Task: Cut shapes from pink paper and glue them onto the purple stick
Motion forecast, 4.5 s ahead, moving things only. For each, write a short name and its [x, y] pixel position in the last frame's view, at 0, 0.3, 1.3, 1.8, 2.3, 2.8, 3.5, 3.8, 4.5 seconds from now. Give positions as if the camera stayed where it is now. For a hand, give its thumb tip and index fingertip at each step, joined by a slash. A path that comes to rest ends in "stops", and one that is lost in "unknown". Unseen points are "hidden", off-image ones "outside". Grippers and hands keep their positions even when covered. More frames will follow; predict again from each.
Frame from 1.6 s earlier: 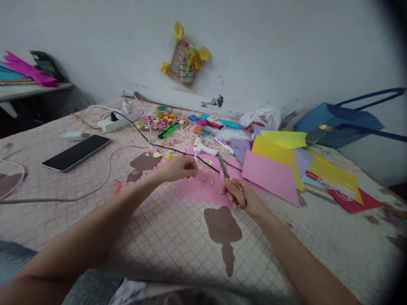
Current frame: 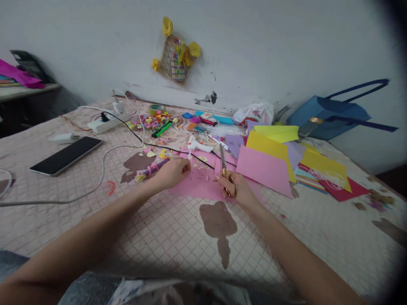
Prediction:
gold-handled scissors: [225, 171] [226, 171] [223, 172] [223, 169] [222, 169] [222, 169] [222, 170] [218, 175] [211, 184]
small pink paper piece: hidden hidden [205, 177] [212, 175] [210, 176] [211, 176] [211, 178] [207, 168] [202, 162]
left hand: [187, 173]/[188, 174] [201, 173]/[204, 173] [202, 176]/[204, 178] [212, 177]/[209, 176] [211, 178]/[207, 180] [212, 178]/[206, 182] [212, 179]/[206, 182] [206, 167]/[202, 171] [201, 161]/[199, 166]
right hand: [216, 176]/[217, 182] [216, 174]/[220, 181] [213, 177]/[217, 183] [213, 176]/[215, 180] [212, 177]/[214, 180] [211, 177]/[214, 181] [211, 177]/[215, 182] [216, 174]/[211, 188] [205, 183]/[206, 195]

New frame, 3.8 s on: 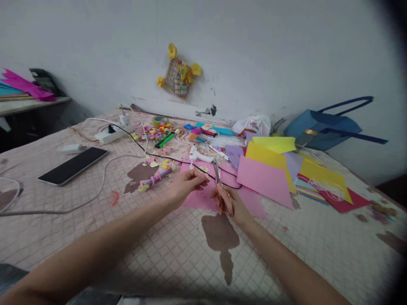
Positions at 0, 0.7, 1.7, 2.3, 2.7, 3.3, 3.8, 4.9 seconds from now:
gold-handled scissors: [219, 186] [212, 195] [228, 178] stops
small pink paper piece: [209, 179] [204, 173] [212, 184] [213, 188] stops
left hand: [207, 178]/[204, 181] [203, 172]/[201, 177] [212, 183]/[209, 187] [214, 188]/[210, 191] stops
right hand: [217, 185]/[213, 199] [207, 194]/[208, 206] [215, 186]/[215, 188] stops

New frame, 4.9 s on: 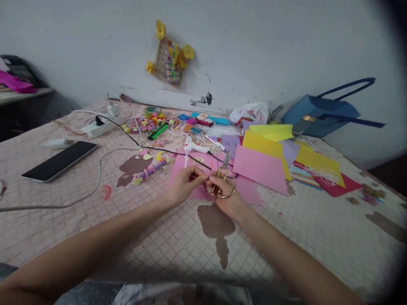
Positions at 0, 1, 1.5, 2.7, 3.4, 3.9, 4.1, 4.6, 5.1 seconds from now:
small pink paper piece: [209, 177] [208, 178] [208, 177] [201, 172] [208, 176] stops
left hand: [208, 177]/[206, 181] [208, 177]/[205, 181] [208, 177]/[206, 181] [201, 171]/[200, 179] [208, 174]/[207, 176] [210, 180]/[207, 183] stops

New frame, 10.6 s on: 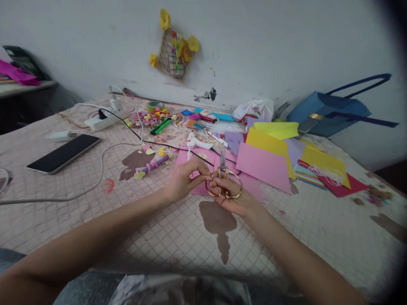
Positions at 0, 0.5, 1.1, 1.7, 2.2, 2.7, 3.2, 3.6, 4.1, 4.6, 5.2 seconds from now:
gold-handled scissors: [223, 170] [223, 171] [225, 170] [224, 175] [231, 166] [222, 170] [215, 172] [222, 169] [224, 168] [224, 167] [210, 181]
small pink paper piece: [211, 177] [210, 177] [212, 177] [211, 181] [212, 182] [206, 169] [206, 174] [210, 176] [211, 176] [209, 174] [203, 159]
left hand: [212, 179]/[208, 179] [211, 180]/[209, 180] [211, 179]/[209, 179] [212, 183]/[205, 182] [213, 185]/[209, 183] [204, 170]/[204, 178] [203, 175]/[206, 176] [208, 178]/[206, 181] [211, 178]/[207, 180] [210, 174]/[206, 177] [203, 160]/[200, 164]
right hand: [214, 181]/[216, 178] [212, 181]/[215, 179] [214, 177]/[214, 178] [209, 185]/[214, 186] [218, 172]/[222, 181] [218, 177]/[216, 178] [215, 181]/[216, 184] [212, 177]/[214, 180] [214, 172]/[218, 180] [213, 172]/[215, 179] [205, 181]/[207, 193]

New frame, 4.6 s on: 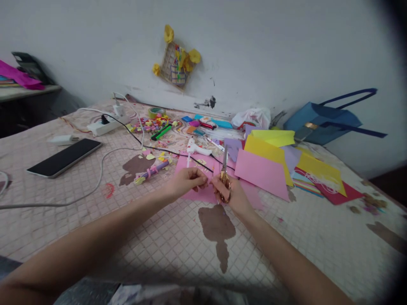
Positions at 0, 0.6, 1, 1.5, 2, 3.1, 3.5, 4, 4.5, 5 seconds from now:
gold-handled scissors: [224, 174] [210, 187] [209, 187] [210, 186] [210, 186] [213, 183] [221, 175] [225, 173] [223, 174] [218, 177]
small pink paper piece: [209, 180] [203, 165] [202, 164] [202, 165] [202, 165] [203, 166] [206, 171] [211, 182] stops
left hand: [210, 180]/[206, 183] [203, 166]/[201, 170] [202, 165]/[201, 170] [202, 165]/[200, 170] [202, 165]/[200, 170] [201, 163]/[199, 168] [205, 170]/[203, 173] [213, 182]/[209, 185] [212, 184]/[207, 186] [212, 182]/[214, 185]
right hand: [213, 179]/[215, 186] [205, 187]/[207, 199] [204, 188]/[206, 199] [204, 189]/[206, 199] [204, 188]/[207, 199] [208, 186]/[210, 197] [213, 180]/[211, 187] [213, 180]/[214, 184] [213, 182]/[214, 187] [213, 183]/[215, 188]

